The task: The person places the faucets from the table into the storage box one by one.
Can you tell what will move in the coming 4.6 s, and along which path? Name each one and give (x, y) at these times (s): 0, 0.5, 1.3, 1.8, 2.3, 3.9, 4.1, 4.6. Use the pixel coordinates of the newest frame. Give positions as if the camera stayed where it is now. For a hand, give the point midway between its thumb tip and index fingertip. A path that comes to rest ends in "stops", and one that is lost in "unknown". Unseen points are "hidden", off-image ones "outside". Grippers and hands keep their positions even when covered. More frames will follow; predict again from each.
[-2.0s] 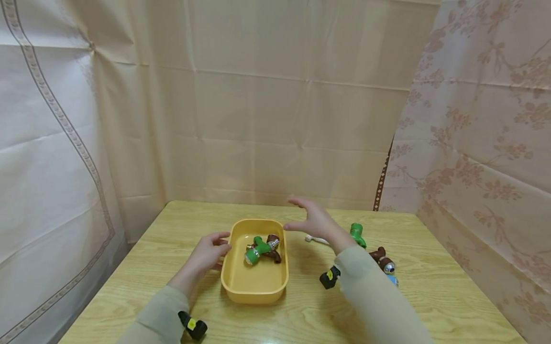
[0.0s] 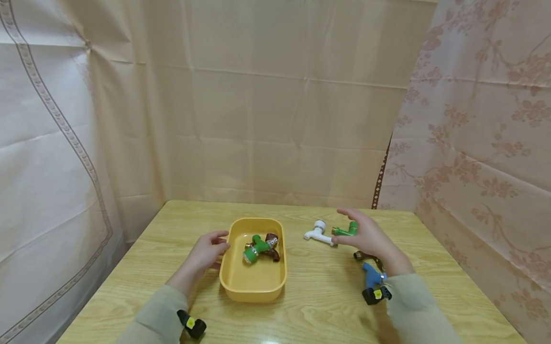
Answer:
right hand: (335, 224) (347, 227) (361, 236) (367, 244) (371, 252) (374, 269) (374, 270) (372, 274)

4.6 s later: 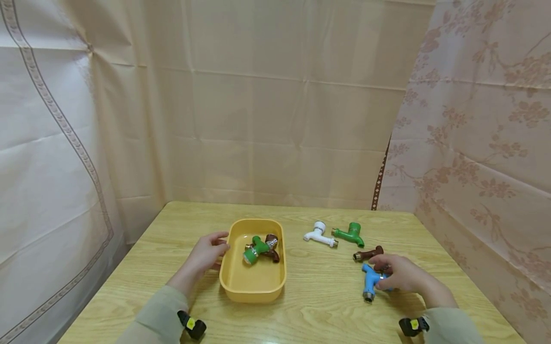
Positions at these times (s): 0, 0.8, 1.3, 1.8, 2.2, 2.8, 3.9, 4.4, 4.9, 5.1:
blue faucet: (372, 280) (372, 279) (372, 278) (372, 279) (371, 277) (369, 272) (366, 263) (358, 257) (347, 252) (342, 250)
right hand: (371, 274) (369, 276) (370, 276) (370, 277) (369, 274) (368, 269) (365, 259) (356, 254) (344, 250) (340, 249)

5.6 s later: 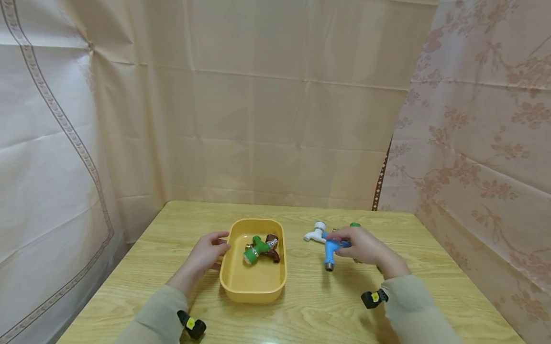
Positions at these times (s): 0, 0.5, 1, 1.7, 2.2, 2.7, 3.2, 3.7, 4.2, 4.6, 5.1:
blue faucet: (332, 247) (323, 244) (313, 239) (301, 231) (296, 227) (285, 224) (276, 223) (264, 224) (257, 229) (257, 230) (251, 236)
right hand: (331, 244) (322, 243) (312, 239) (301, 231) (296, 227) (286, 224) (276, 223) (265, 224) (258, 228) stops

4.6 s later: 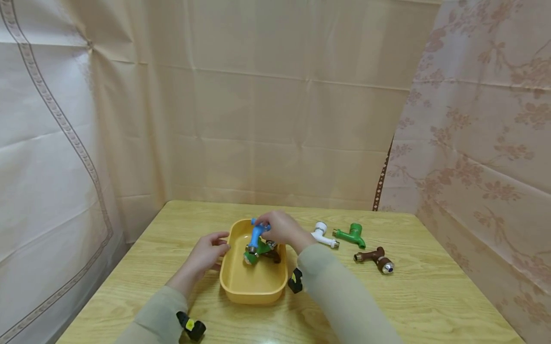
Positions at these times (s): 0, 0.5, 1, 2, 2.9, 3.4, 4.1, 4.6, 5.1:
right hand: (259, 230) (259, 230) (261, 227) (272, 220) (293, 214) (304, 212) (323, 211) (337, 211) (349, 213)

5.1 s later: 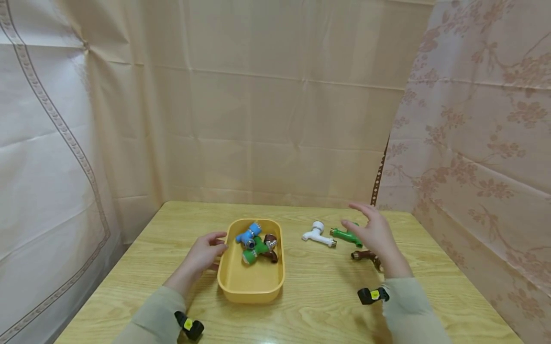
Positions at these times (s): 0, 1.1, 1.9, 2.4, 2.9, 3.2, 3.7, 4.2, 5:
right hand: (346, 212) (368, 227) (370, 240) (371, 247) (372, 253) (373, 254) (373, 255) (373, 254) (371, 247)

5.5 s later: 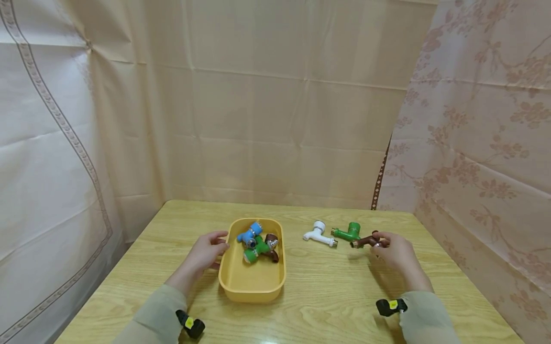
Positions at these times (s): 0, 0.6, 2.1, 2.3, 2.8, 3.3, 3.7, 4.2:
brown faucet with chrome tip: (371, 240) (371, 236) (353, 235) (350, 234) (341, 232) (330, 229) (322, 228) (312, 227)
right hand: (373, 241) (372, 237) (356, 235) (354, 235) (345, 232) (335, 231) (327, 229) (316, 227)

